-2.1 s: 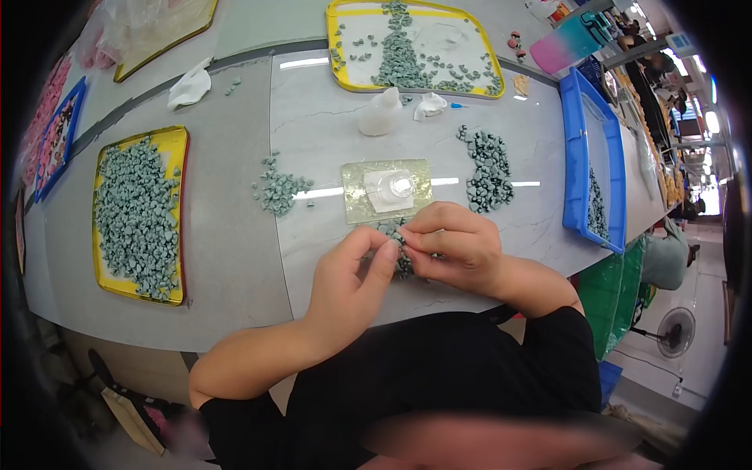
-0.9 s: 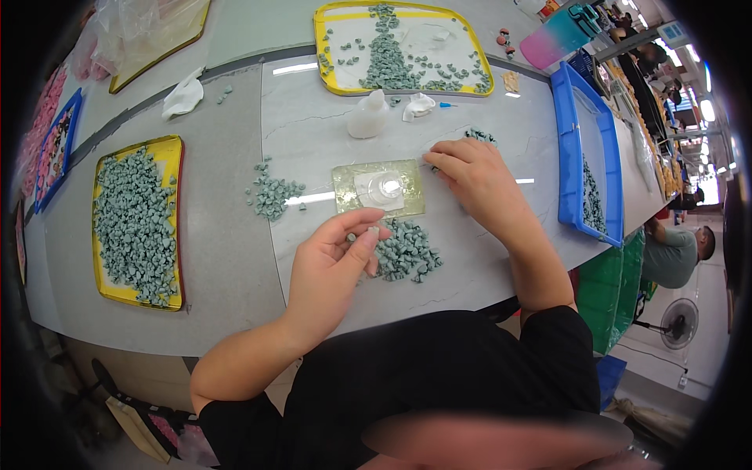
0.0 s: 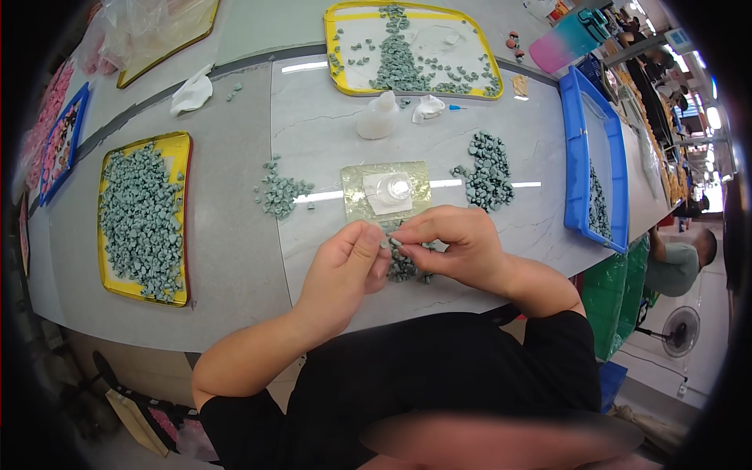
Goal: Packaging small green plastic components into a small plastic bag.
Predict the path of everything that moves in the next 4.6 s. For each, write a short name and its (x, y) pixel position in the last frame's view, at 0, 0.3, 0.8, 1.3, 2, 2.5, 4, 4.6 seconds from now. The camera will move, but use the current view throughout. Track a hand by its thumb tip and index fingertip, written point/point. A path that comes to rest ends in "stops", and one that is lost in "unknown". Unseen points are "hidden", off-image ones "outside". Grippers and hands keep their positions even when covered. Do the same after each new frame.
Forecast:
small green and black plastic component: (395, 241) (412, 191) (401, 182) (393, 207) (373, 232) (364, 229) (403, 206) (401, 179)
small green plastic component: (384, 241) (387, 231) (381, 229) (360, 218) (367, 227) hidden hidden hidden
left hand: (368, 224)/(382, 250) (378, 231)/(385, 228) (375, 234)/(377, 222) (354, 215)/(361, 242) (356, 220)/(367, 249) (351, 220)/(362, 245) (382, 237)/(398, 228) (361, 227)/(372, 214)
right hand: (408, 251)/(400, 238) (428, 211)/(423, 191) (427, 207)/(409, 183) (401, 217)/(399, 211) (385, 244)/(379, 232) (374, 246)/(371, 229) (418, 224)/(410, 209) (420, 197)/(410, 183)

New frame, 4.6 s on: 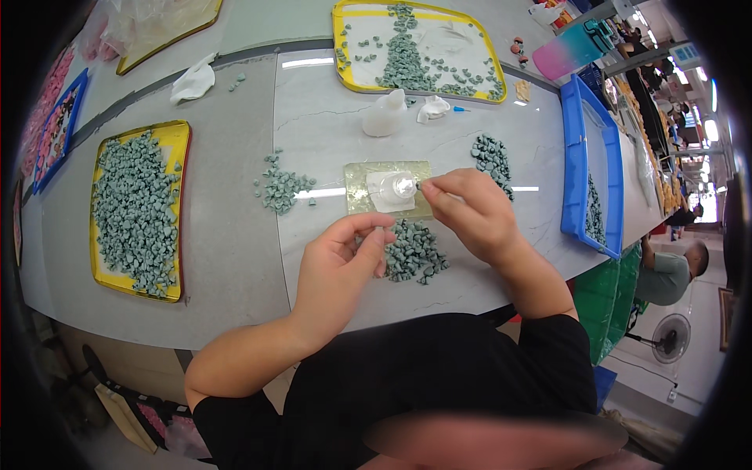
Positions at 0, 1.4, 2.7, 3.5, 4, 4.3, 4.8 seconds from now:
small green and black plastic component: (419, 186) (396, 240) (476, 183) hidden hidden hidden hidden
left hand: (379, 233)/(390, 220) (381, 231)/(383, 268) (405, 243)/(412, 232) (420, 256)/(421, 245) (358, 204)/(350, 202) (398, 235)/(402, 222) (443, 227)/(455, 210)
right hand: (437, 205)/(430, 191) (413, 258)/(409, 248) (482, 191)/(470, 176) (444, 261)/(438, 253) (486, 183)/(480, 170) (501, 188)/(495, 175) (518, 187)/(513, 178)

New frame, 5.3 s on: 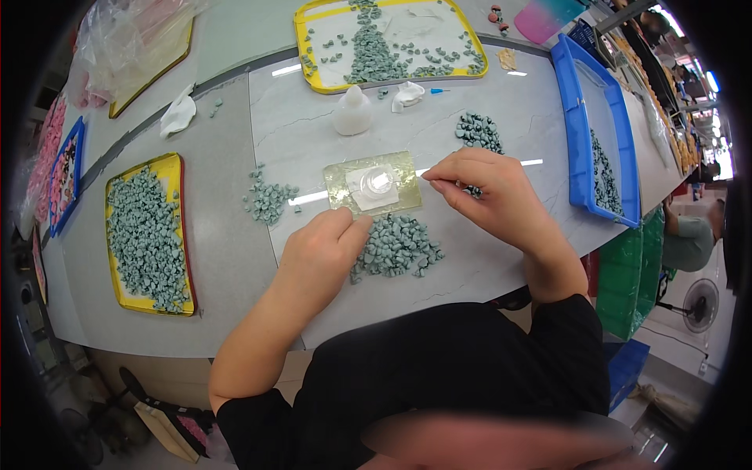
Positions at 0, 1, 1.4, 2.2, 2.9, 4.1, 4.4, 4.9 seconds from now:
pile of small green plastic components: (397, 246) (397, 246) (397, 246) (397, 246) (397, 246) (397, 246) (397, 246) (377, 274)
left hand: (357, 241)/(361, 225) (319, 234)/(314, 224) (310, 242)/(306, 236) (318, 237)/(318, 228) (310, 270)/(316, 268) (360, 299)/(358, 291) (343, 282)/(338, 276) (330, 290)/(319, 281)
right hand: (443, 185)/(434, 176) (417, 199)/(407, 192) (363, 298)/(343, 285) (412, 358)/(379, 356) (406, 270)/(395, 267) (422, 254)/(411, 249) (414, 275)/(404, 270) (397, 298)/(389, 289)

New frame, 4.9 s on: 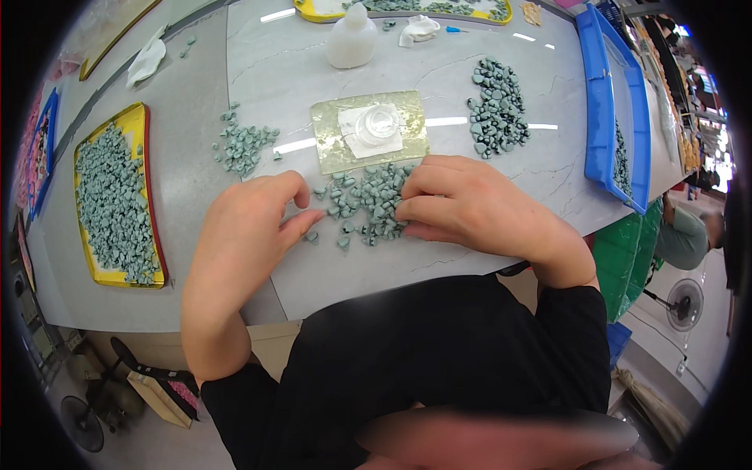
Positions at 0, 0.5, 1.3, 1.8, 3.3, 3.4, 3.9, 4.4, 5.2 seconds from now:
pile of small green plastic components: (371, 203) (370, 201) (360, 198) (379, 196) (400, 199) (400, 200) (419, 201) (442, 214) (442, 214)
left hand: (312, 218)/(293, 203) (285, 244)/(273, 237) (287, 197)/(291, 177) (319, 228)/(330, 203) (367, 210)/(375, 178) (373, 209)/(383, 181) (388, 209)/(390, 190) (333, 136)/(345, 100) (340, 112)/(345, 97)
right hand: (421, 233)/(412, 216) (429, 176)/(403, 167) (413, 179)/(389, 180) (438, 168)/(410, 162) (466, 183)/(441, 174) (459, 202)/(438, 197) (500, 199)/(490, 191) (554, 189)/(551, 182) (543, 211)/(533, 183)

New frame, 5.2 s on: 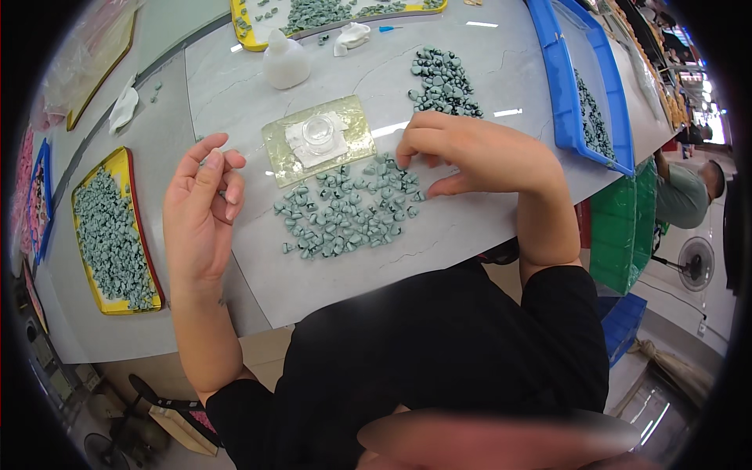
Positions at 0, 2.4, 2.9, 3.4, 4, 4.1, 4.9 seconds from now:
pile of small green plastic components: (349, 208) (349, 208) (349, 208) (349, 208) (332, 207) (325, 207) (314, 208)
right hand: (435, 188)/(409, 163) (417, 183)/(398, 182) (428, 191)/(409, 194) (424, 208)/(401, 213) (422, 226)/(397, 225) (410, 215)/(385, 214) (386, 238)/(360, 237)

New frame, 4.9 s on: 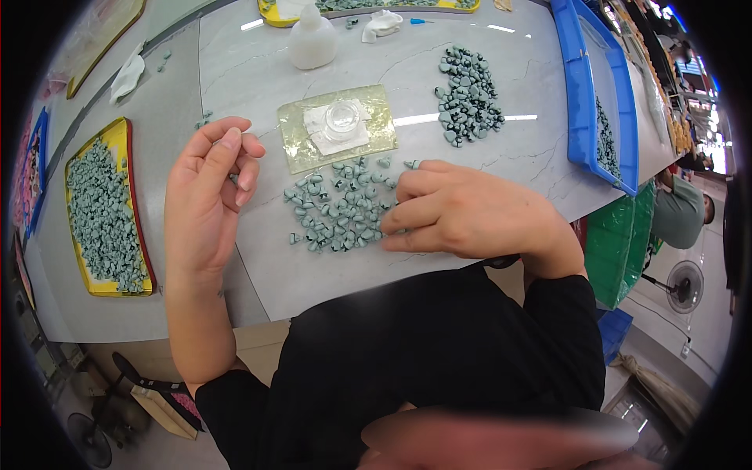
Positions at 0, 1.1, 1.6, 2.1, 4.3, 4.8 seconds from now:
pile of small green plastic components: (345, 208) (337, 212) (337, 212) (322, 215) (295, 227) (291, 226)
handful of small green plastic components: (234, 179) (215, 182) (214, 182) (206, 186) hidden hidden
left hand: (229, 132)/(247, 123) (211, 137)/(229, 128) (207, 138)/(226, 128) (202, 141)/(220, 131) unknown
right hand: (423, 247)/(395, 244) (405, 190)/(367, 186) (391, 168)/(344, 154) (374, 187)/(338, 180) (348, 231)/(324, 219) (350, 248)/(326, 238)

